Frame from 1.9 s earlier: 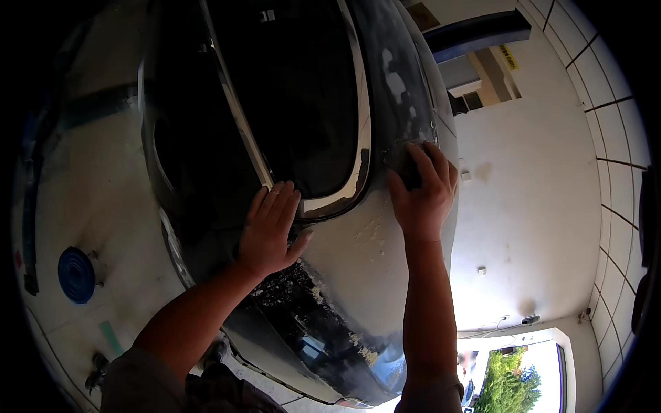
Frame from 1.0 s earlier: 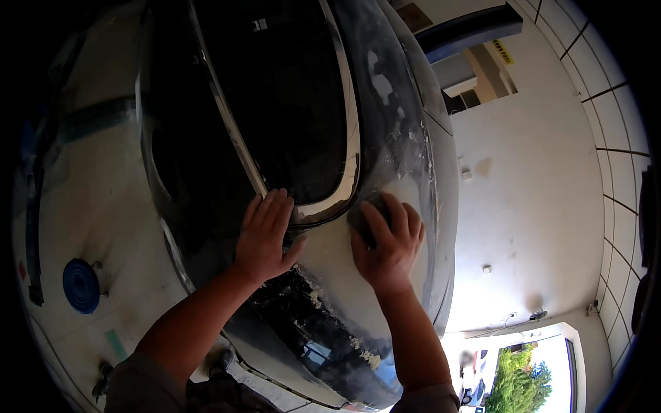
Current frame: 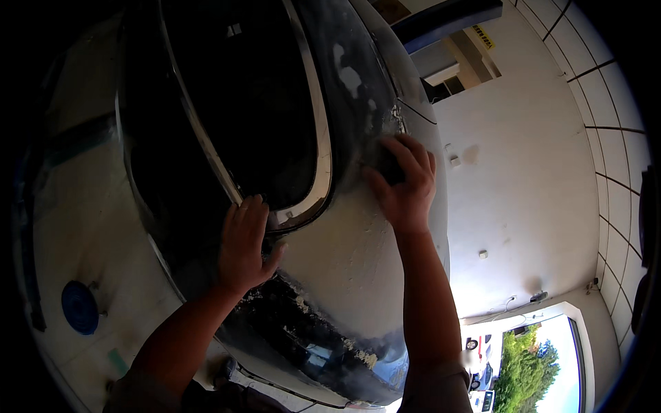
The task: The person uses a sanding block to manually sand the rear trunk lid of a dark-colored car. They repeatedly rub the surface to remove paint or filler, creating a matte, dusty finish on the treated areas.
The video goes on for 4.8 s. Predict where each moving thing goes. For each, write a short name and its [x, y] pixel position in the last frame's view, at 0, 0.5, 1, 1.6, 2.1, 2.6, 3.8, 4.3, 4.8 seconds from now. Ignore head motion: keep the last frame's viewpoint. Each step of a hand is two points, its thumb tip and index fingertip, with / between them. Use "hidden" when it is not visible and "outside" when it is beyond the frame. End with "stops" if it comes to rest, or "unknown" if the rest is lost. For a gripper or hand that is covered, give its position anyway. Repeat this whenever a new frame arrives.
dark gray sanding block: [388, 163] [364, 298] [395, 125] [375, 326] [398, 146] [380, 312] [383, 404] [364, 397] [378, 347]
left hand: [280, 244]/[266, 205] [274, 237]/[262, 199] [279, 243]/[266, 206] [262, 228]/[254, 195] [265, 235]/[257, 198] [262, 221]/[249, 183] [374, 386]/[366, 387] [363, 395]/[370, 374] [225, 337]/[217, 307]
right hand: [372, 172]/[384, 143] [356, 307]/[357, 297] [381, 135]/[391, 106] [368, 333]/[370, 325] [388, 161]/[398, 132] [369, 321]/[376, 312] outside/[402, 389] [388, 388]/[360, 372] [367, 359]/[385, 344]

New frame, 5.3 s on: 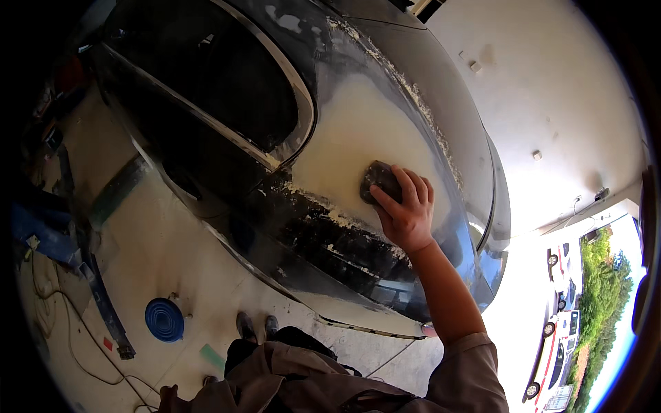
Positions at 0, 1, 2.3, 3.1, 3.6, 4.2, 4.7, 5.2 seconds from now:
dark gray sanding block: [382, 185] [393, 209] [412, 241] [398, 206] [399, 220] [363, 218] [365, 218] [438, 223]
left hand: [179, 381]/[174, 387] [189, 185]/[177, 194] [174, 184]/[172, 193] [171, 190]/[170, 197] [176, 179]/[164, 181] [222, 180]/[209, 163] [348, 232]/[375, 218] [422, 238]/[446, 224]
right hand: [380, 205]/[375, 188] [391, 228]/[389, 212] [403, 255]/[403, 244] [391, 222]/[391, 211] [390, 234]/[391, 226] [357, 239]/[349, 225] [467, 251]/[482, 251] [466, 258]/[475, 260]

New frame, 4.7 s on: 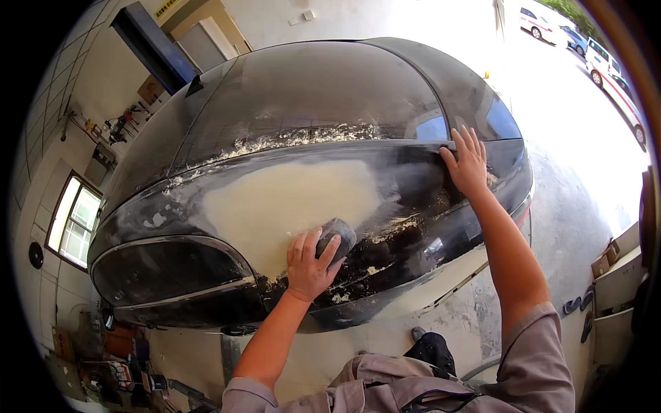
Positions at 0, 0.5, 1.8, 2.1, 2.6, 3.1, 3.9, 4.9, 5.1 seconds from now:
dark gray sanding block: [335, 241] [381, 175] [341, 232] [356, 197] [362, 188] [351, 200] [344, 213] [354, 197] [366, 147]
left hand: [341, 259]/[335, 237] [389, 198]/[385, 169] [354, 244]/[347, 226] [367, 216]/[362, 191] [374, 206]/[369, 184] [361, 216]/[360, 195] [356, 226]/[353, 207] [366, 216]/[365, 192] [378, 168]/[374, 139]
right hand: [443, 149]/[455, 129] [452, 151]/[465, 139] [451, 152]/[463, 141] [455, 155]/[467, 143] stops

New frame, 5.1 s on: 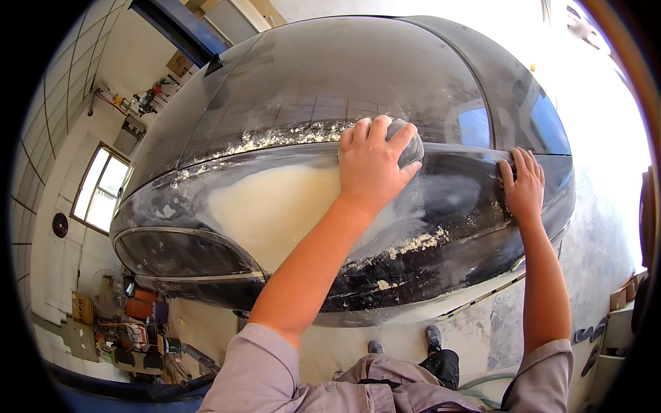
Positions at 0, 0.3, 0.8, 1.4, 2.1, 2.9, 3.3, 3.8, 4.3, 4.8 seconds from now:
dark gray sanding block: [399, 144] [376, 196] [364, 197] [386, 138] [360, 199] [377, 137] [390, 180] [336, 247] [333, 253] [343, 251]
left hand: [410, 169]/[409, 136] [389, 216]/[387, 191] [375, 217]/[374, 190] [393, 162]/[389, 131] [376, 210]/[374, 183] [386, 164]/[381, 134] [399, 203]/[403, 175] [352, 258]/[354, 246] [355, 258]/[355, 245] [363, 256]/[362, 242]

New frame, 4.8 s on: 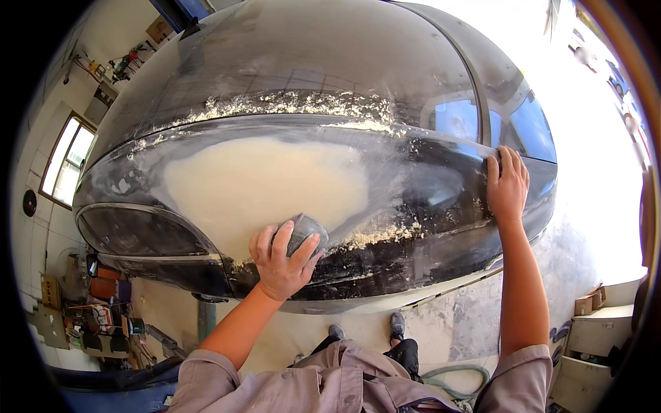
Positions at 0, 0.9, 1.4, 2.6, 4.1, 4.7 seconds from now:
dark gray sanding block: [304, 239] [380, 185] [260, 239] [326, 195] [326, 220] [267, 242]
left hand: [325, 245]/[326, 230] [408, 200]/[412, 189] [288, 252]/[291, 247] [348, 218]/[343, 204] [339, 242]/[345, 234] [293, 256]/[293, 249]
right hand: [493, 159]/[503, 148] [505, 157]/[510, 146] [505, 155]/[510, 145] [519, 156]/[522, 145] stops

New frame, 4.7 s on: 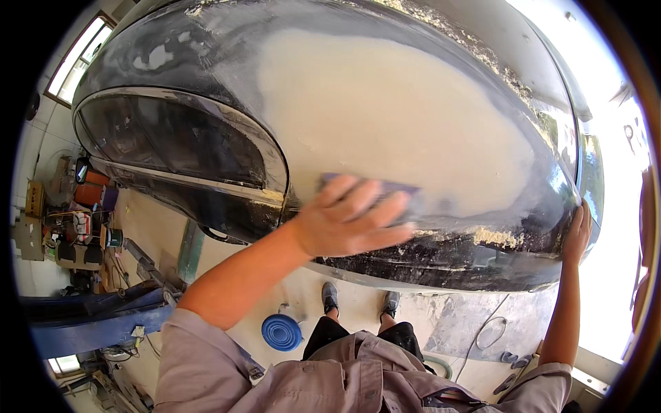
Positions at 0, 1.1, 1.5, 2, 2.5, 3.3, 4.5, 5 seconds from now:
dark gray sanding block: [369, 199] [345, 180] [335, 178] [378, 145] [364, 143] [412, 29] [506, 277] [530, 339]
left hand: [398, 227]/[409, 222] [381, 210]/[380, 204] [378, 202]/[382, 196] [408, 187]/[421, 179] [392, 178]/[402, 174] [444, 78]/[469, 51] [374, 249]/[400, 210] [536, 231]/[557, 192]
right hand: [581, 209]/[583, 199] [583, 206]/[585, 198] [583, 207]/[585, 199] [581, 206]/[584, 199] [581, 203]/[584, 196] [582, 205]/[584, 198] [485, 300]/[531, 281] [517, 349]/[540, 342]

